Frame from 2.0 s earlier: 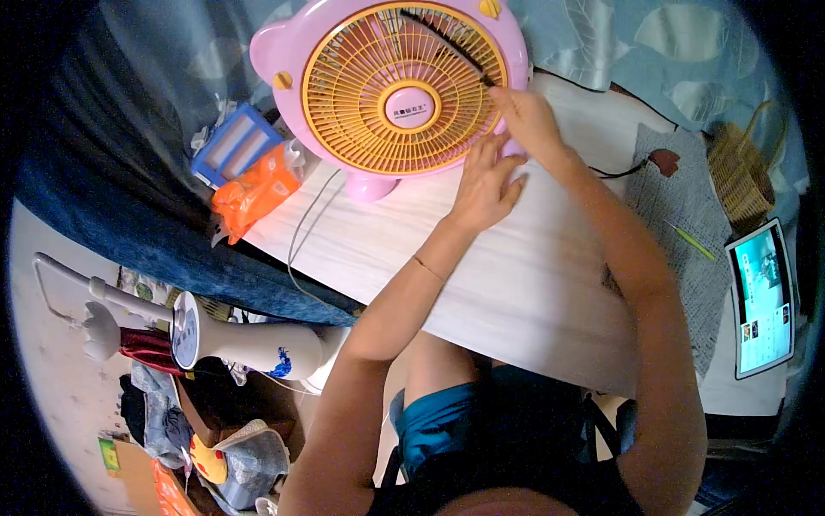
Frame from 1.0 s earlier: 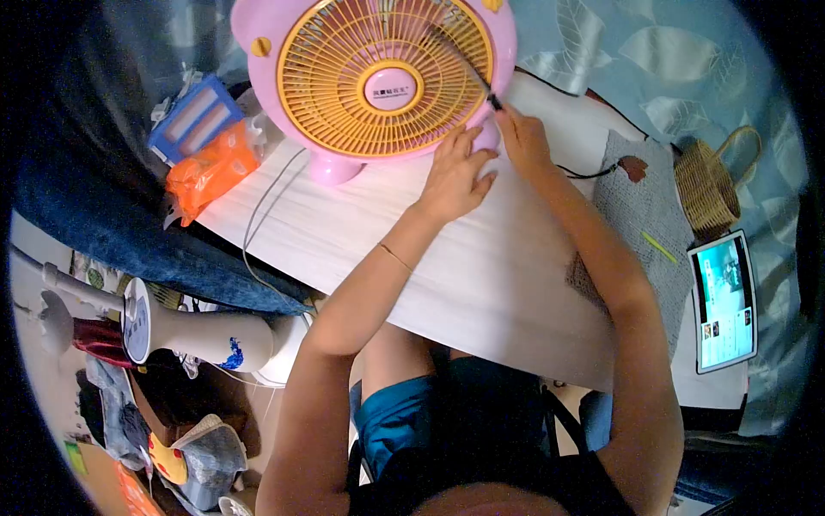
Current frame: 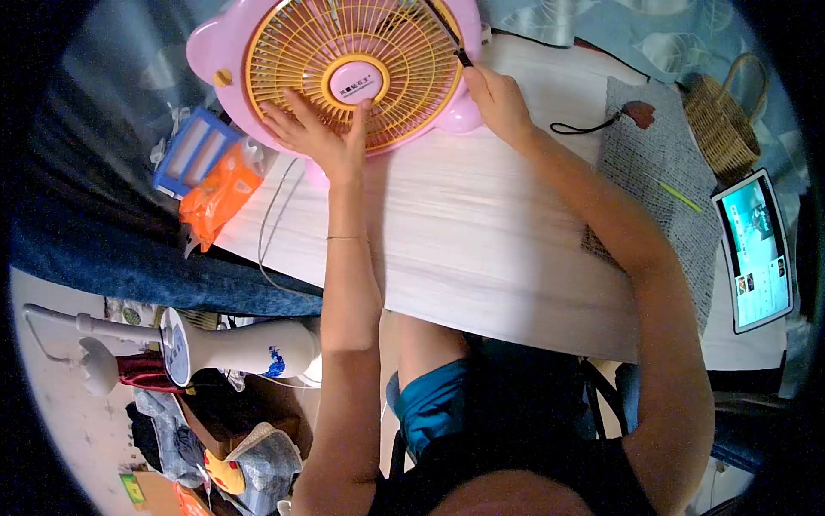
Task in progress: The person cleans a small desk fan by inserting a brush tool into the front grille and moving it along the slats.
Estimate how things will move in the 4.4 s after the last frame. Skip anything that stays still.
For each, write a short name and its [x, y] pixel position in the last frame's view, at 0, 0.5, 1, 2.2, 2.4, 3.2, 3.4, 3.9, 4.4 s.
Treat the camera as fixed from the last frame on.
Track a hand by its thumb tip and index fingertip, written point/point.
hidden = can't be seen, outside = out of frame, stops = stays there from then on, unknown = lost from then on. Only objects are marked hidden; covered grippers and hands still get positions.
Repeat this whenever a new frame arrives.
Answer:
long black cleaning brush: [446, 28] [444, 31] [443, 33] [421, 61] [405, 84] [409, 91] [416, 62] [431, 38] [439, 42]
left hand: [373, 103]/[287, 87] [378, 102]/[288, 91] [348, 101]/[280, 107] [286, 119]/[269, 123] [288, 120]/[270, 124] [275, 129]/[276, 119] [276, 131]/[277, 120] [273, 129]/[274, 119] [271, 128]/[270, 124]
right hand: [464, 75]/[462, 72] [460, 78]/[460, 77] [462, 79]/[462, 71] [452, 104]/[454, 96] [452, 111]/[454, 102] [452, 117]/[451, 103] [446, 99]/[447, 86] [450, 84]/[453, 84] [454, 94]/[455, 91]

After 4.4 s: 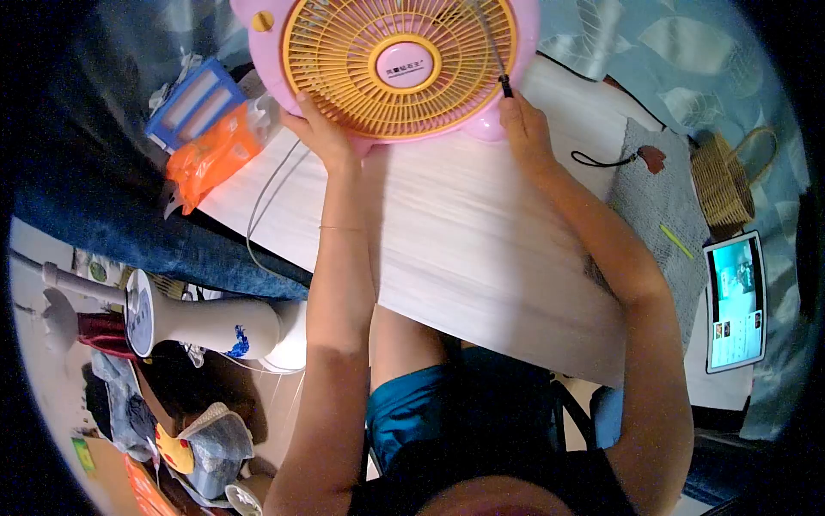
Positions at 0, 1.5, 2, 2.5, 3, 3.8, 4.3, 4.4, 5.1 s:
long black cleaning brush: [494, 49] [457, 78] [420, 142] [467, 77] [426, 122] [501, 56] [492, 51] [500, 44] [452, 84]
left hand: [299, 91]/[295, 88] [305, 98]/[289, 92] [298, 99]/[289, 92] [290, 95]/[301, 85] [293, 94]/[304, 82] [307, 88]/[303, 77] [305, 96]/[312, 85] [306, 94]/[313, 81] outside
right hand: [496, 103]/[494, 101] [487, 122]/[486, 118] [471, 147]/[487, 148] [489, 125]/[491, 120] [476, 147]/[491, 141] [508, 104]/[502, 109] [505, 102]/[502, 91] [508, 103]/[503, 96] [488, 127]/[486, 119]

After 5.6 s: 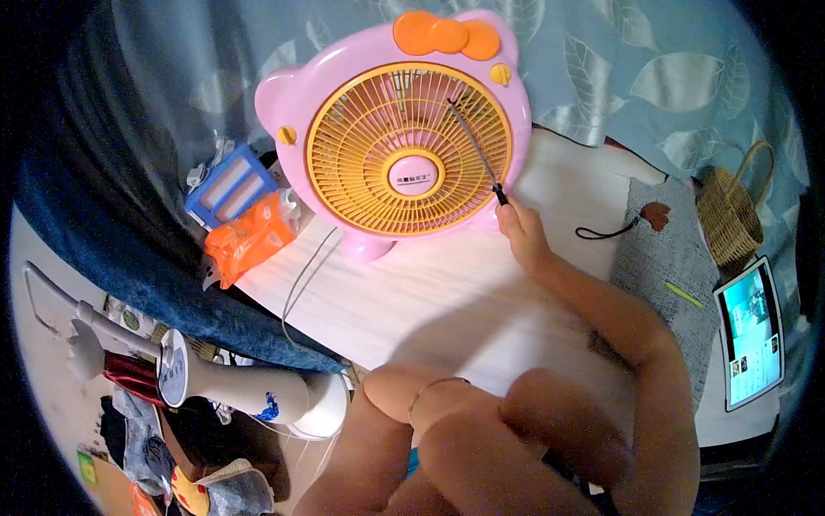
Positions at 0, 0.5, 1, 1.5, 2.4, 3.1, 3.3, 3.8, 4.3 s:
long black cleaning brush: [481, 155] [486, 155] hidden hidden hidden [535, 280] [584, 280] [713, 218] hidden
dark-framed eyeglasses: hidden hidden hidden hidden hidden [519, 334] [551, 342] [687, 236] [687, 236]
left hand: outside outside/[502, 502] [436, 501]/[471, 463] [334, 445]/[336, 398] [300, 391]/[299, 367] [467, 310]/[470, 293] [510, 326]/[523, 322] [538, 341]/[543, 333] unknown
right hand: [501, 208]/[499, 217] [503, 206]/[505, 221] [761, 365]/[767, 308] [759, 270]/[758, 250] [729, 301]/[741, 273] [570, 327]/[561, 314] [602, 341]/[593, 333] [704, 251]/[699, 254] unknown

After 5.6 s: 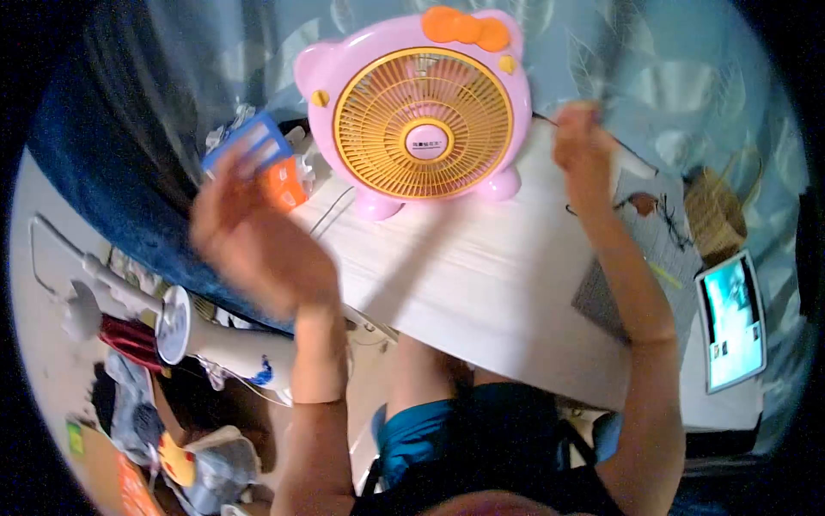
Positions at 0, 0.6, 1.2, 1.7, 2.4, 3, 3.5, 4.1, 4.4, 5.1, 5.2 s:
long black cleaning brush: [606, 84] [493, 129] [482, 144] [494, 125] [498, 120] [460, 159] [457, 162] [496, 129] [458, 164] [442, 183] [475, 151]
left hand: [256, 191]/[241, 150] [421, 162]/[394, 131] [418, 170]/[400, 137] [422, 171]/[404, 139] [410, 173]/[396, 151] [418, 169]/[392, 137] [416, 172]/[394, 151] [419, 172]/[400, 164] [417, 173]/[405, 166] [399, 171]/[379, 151] [399, 170]/[376, 148]
right hand: [590, 118]/[572, 124] [505, 179]/[505, 164] [490, 182]/[489, 165] [500, 176]/[500, 169] [496, 177]/[496, 166] [487, 197]/[486, 189] [486, 196]/[486, 183] [498, 178]/[498, 167] [487, 199]/[487, 191] [483, 205]/[486, 195] [491, 186]/[492, 178]

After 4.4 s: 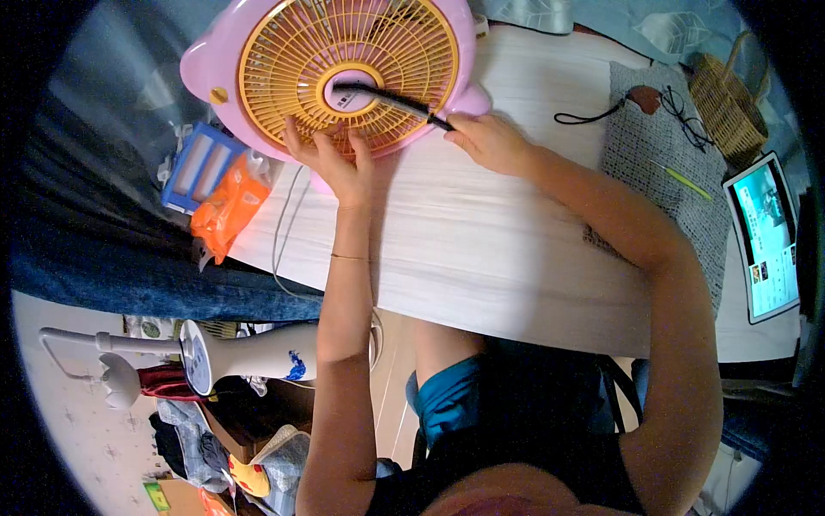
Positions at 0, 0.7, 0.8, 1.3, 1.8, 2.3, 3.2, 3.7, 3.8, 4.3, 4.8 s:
long black cleaning brush: [402, 102] [389, 129] [417, 80] [396, 109] [407, 88] [405, 86] [402, 101] [408, 85] [409, 80] [433, 49] [437, 49]
left hand: [352, 130]/[336, 127] [333, 135]/[301, 122] [331, 134]/[296, 121] [328, 136]/[308, 132] [333, 133]/[288, 122] [338, 131]/[295, 132] [334, 130]/[295, 123] stops
right hand: [450, 132]/[449, 123] [446, 140]/[448, 127] [449, 116]/[449, 105] [449, 126]/[449, 116] [452, 132]/[449, 118] [450, 124]/[447, 110] [453, 131]/[452, 120] [455, 123]/[452, 109] [455, 115]/[453, 101] [458, 106]/[459, 97] [459, 100]/[460, 91]

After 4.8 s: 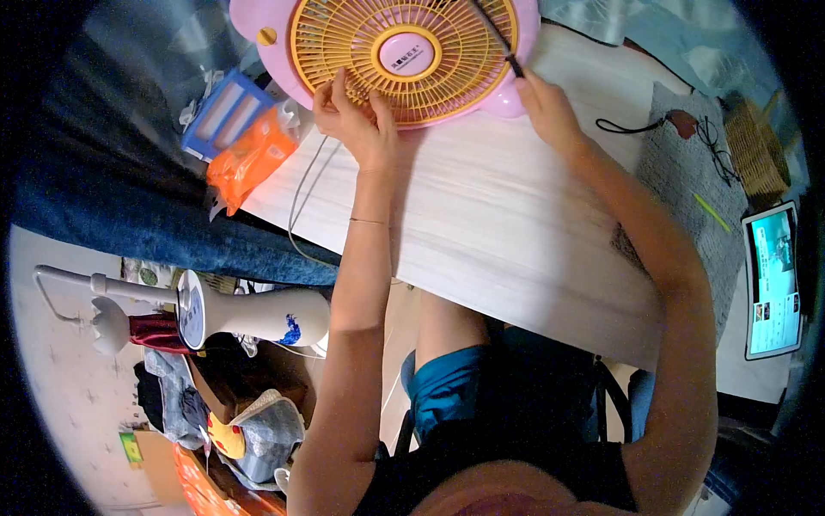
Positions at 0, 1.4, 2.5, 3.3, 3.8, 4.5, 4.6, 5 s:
long black cleaning brush: [498, 34] [477, 45] [463, 56] [464, 60] [506, 30] [480, 48] [461, 63] [503, 32]
right hand: [512, 86]/[512, 78] [508, 95]/[510, 88] [502, 103]/[502, 95] [501, 107]/[499, 93] [512, 89]/[516, 82] [505, 101]/[505, 90] [497, 113]/[497, 102] [511, 87]/[513, 80]

